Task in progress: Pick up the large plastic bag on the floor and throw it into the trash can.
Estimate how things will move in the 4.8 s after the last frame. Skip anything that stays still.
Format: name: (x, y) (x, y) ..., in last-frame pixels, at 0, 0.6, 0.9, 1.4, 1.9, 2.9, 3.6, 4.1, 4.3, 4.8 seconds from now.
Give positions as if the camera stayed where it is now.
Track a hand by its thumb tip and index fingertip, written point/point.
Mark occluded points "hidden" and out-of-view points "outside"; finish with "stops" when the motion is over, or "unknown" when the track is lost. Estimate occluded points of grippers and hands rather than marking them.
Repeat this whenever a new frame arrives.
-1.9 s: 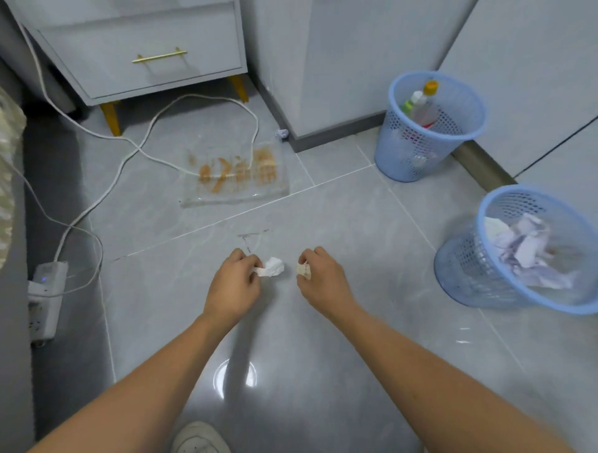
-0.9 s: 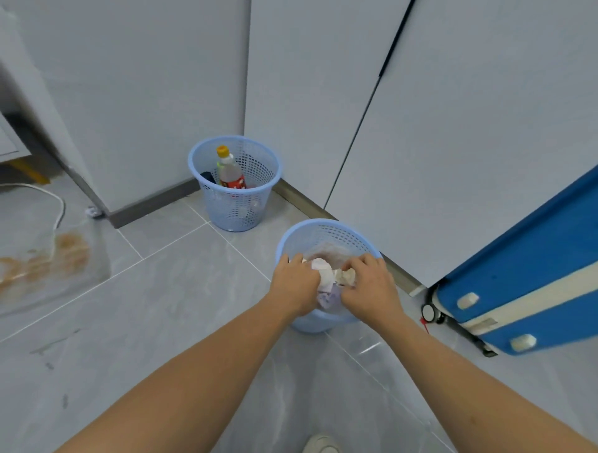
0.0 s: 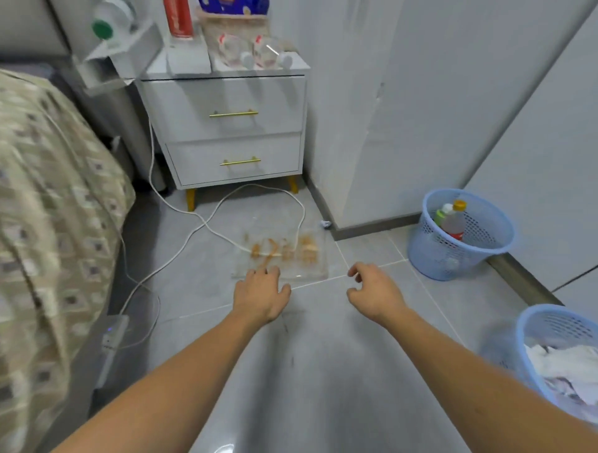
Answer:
clear plastic bag with orange print: (282, 254) (279, 251) (276, 250) (276, 282) (283, 287) (365, 284) (408, 243) (491, 317) (587, 353) (563, 383)
left hand: (287, 282)/(277, 275) (282, 278)/(282, 261) (285, 275)/(291, 262) (231, 283)/(245, 264) (242, 279)/(245, 274) (365, 224)/(373, 196) (382, 238)/(392, 226) (482, 290)/(494, 292) (587, 325)/(597, 310) (563, 378)/(574, 363)
right hand: (352, 291)/(350, 277) (313, 258)/(314, 244) (307, 246)/(304, 231) (305, 270)/(307, 262) (310, 272)/(313, 269) (403, 271)/(398, 265) (452, 269)/(440, 246) (547, 323)/(545, 306) outside outside

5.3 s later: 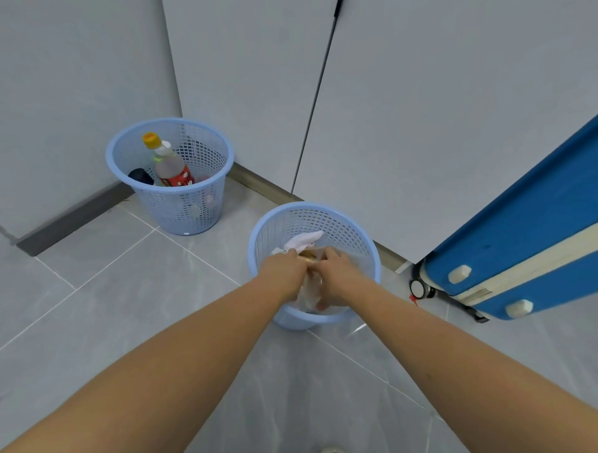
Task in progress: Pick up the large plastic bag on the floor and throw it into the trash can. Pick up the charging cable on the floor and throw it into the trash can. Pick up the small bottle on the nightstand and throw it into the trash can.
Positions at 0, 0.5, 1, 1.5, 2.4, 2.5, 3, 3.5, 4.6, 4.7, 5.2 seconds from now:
clear plastic bag with orange print: (310, 285) (310, 285) (306, 268) (326, 250) stops
small crumpled lavender-white paper: outside outside outside outside outside outside (63, 218) (317, 244) hidden hidden hidden
left hand: (291, 291)/(297, 268) (298, 284)/(303, 261) (280, 256)/(277, 220) outside outside outside (60, 214)/(61, 214) (300, 239)/(293, 230) unknown
right hand: (316, 309)/(305, 265) (314, 301)/(306, 265) (312, 244)/(310, 217) outside outside outside (48, 231)/(55, 224) (323, 260)/(318, 237) unknown

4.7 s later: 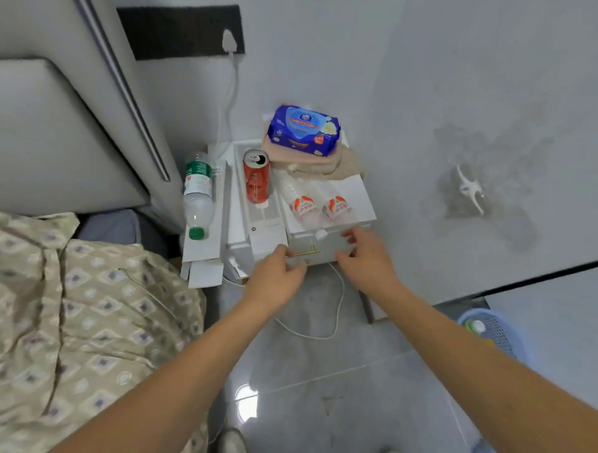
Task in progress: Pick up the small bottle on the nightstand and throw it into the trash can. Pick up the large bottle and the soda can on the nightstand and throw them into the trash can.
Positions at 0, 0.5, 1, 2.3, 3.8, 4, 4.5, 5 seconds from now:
small clear bottle with red label: (301, 205) (299, 203) (321, 228) (510, 343) (472, 355) stops
small clear bottle with red label: (335, 205) (334, 206) (361, 235) (525, 376) (500, 356) stops
large bottle with green label and cap: (197, 194) (197, 194) (197, 194) (197, 194) (197, 194) (197, 194) (199, 182) (229, 209)
red soda can: (256, 177) (256, 177) (256, 177) (256, 177) (256, 177) (256, 177) (254, 176) (287, 217)
left hand: (302, 263)/(295, 258) (325, 224)/(320, 231) (338, 253)/(333, 267) (524, 347)/(510, 337) (264, 254)/(265, 253) (228, 222)/(221, 219) (216, 205)/(185, 208) (237, 235)/(216, 237)
right hand: (338, 253)/(342, 238) (348, 234)/(354, 227) (375, 259)/(386, 263) (541, 387)/(551, 394) (302, 242)/(308, 242) (278, 209)/(288, 192) (246, 180)/(247, 154) (279, 223)/(289, 195)

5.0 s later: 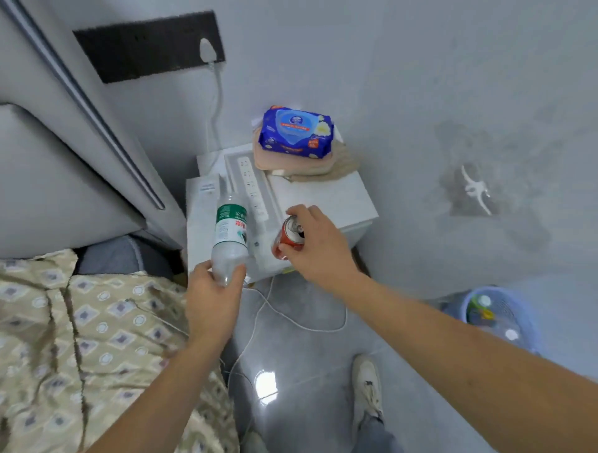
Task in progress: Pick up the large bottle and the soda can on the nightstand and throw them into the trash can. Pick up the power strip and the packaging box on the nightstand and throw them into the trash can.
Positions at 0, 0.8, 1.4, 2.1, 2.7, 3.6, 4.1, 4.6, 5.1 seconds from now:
large bottle with green label and cap: (230, 237) (490, 339) (491, 304) (508, 311) (504, 313) stops
red soda can: (290, 237) (521, 361) (507, 339) (503, 342) (509, 345) stops
long plain white packaging box: (203, 224) (203, 224) (203, 224) (203, 224) (203, 224) (207, 233) (200, 262) (314, 354) outside
white box picturing a power strip: (257, 210) (257, 210) (257, 210) (257, 210) (257, 210) (250, 209) (264, 245) (406, 354) outside
left hand: (242, 264)/(221, 266) (530, 365)/(505, 356) (520, 313)/(504, 298) (544, 326)/(528, 306) (407, 332)/(396, 307) (232, 257)/(200, 244) (221, 288)/(189, 269) (325, 393)/(292, 341) outside
right hand: (283, 246)/(289, 216) (555, 370)/(571, 359) (535, 345)/(538, 338) (536, 348)/(541, 331) (443, 353)/(449, 331) (243, 247)/(256, 211) (260, 293)/(275, 249) (410, 415)/(418, 349) outside

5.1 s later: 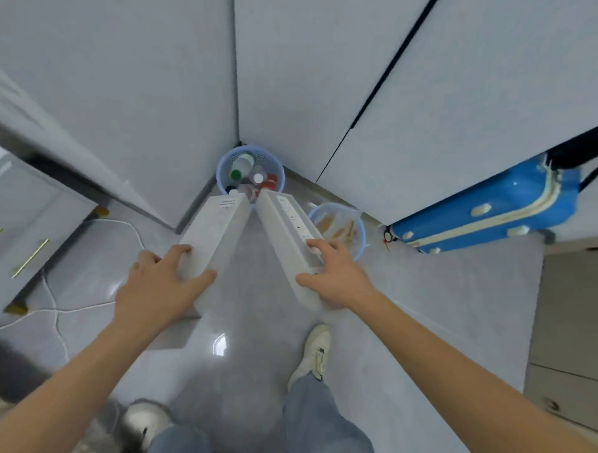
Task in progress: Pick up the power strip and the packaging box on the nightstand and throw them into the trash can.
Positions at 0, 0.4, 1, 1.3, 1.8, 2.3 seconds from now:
long plain white packaging box: (206, 252) (335, 223) (332, 227) (333, 227) (333, 230) (339, 228)
white box picturing a power strip: (294, 245) (382, 236) (356, 228) (349, 242) (348, 255) (354, 250)
left hand: (217, 267)/(191, 248) (340, 233)/(320, 220) (340, 240)/(323, 234) (337, 238)/(323, 232) (336, 245)/(325, 235) (347, 235)/(330, 230)
right hand: (298, 277)/(308, 240) (368, 248)/(374, 240) (339, 248)/(350, 237) (348, 251)/(345, 246) (339, 246)/(340, 248) (350, 239)/(351, 239)

